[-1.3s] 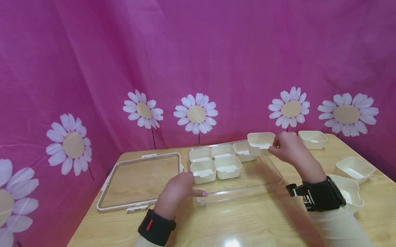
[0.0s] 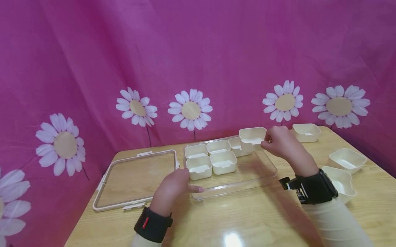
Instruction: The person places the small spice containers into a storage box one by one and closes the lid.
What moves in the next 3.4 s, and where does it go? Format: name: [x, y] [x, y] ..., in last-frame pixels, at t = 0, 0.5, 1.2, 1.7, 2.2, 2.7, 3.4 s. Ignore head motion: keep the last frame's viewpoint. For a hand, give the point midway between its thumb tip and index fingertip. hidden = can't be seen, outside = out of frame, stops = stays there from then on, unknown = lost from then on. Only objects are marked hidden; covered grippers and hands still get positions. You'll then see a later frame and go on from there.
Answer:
small cream spice container: [252, 138] [251, 139] [249, 143] [246, 149] [245, 151] [247, 155] [247, 157]
right hand: [264, 143] [263, 144] [261, 148] [258, 152] [256, 153] [257, 154] [259, 155]

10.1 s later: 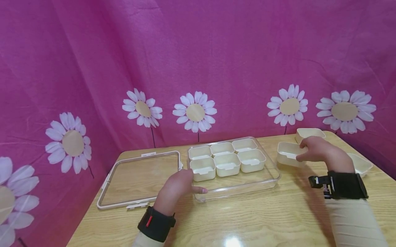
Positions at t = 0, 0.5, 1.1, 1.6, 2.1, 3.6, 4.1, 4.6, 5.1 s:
small cream spice container: hidden [290, 147] [284, 143] [270, 145] [257, 150] [231, 162] [228, 165] [226, 167] [223, 170]

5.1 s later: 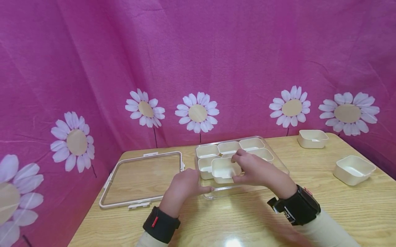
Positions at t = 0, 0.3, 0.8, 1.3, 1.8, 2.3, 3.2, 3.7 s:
small cream spice container: [225, 170] [223, 174] [222, 178] [221, 180] [219, 181] [216, 183] stops
right hand: [235, 168] [234, 172] [235, 178] [234, 179] [233, 180] [231, 180] stops

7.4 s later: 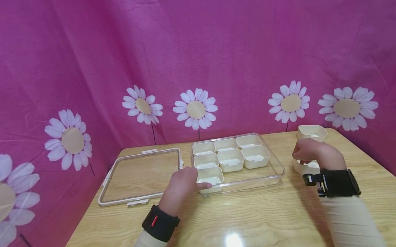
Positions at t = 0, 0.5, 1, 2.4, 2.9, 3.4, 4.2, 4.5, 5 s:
small cream spice container: hidden hidden [301, 161] hidden hidden [297, 147] [287, 142] [280, 143] [268, 148]

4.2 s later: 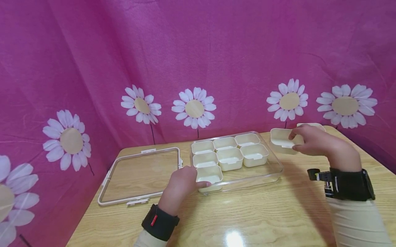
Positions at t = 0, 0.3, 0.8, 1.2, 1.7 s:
small cream spice container: [285, 141] [278, 141] [267, 147] [259, 152] [255, 157]
right hand: [289, 144] [283, 146] [275, 151] [268, 154] [265, 159]

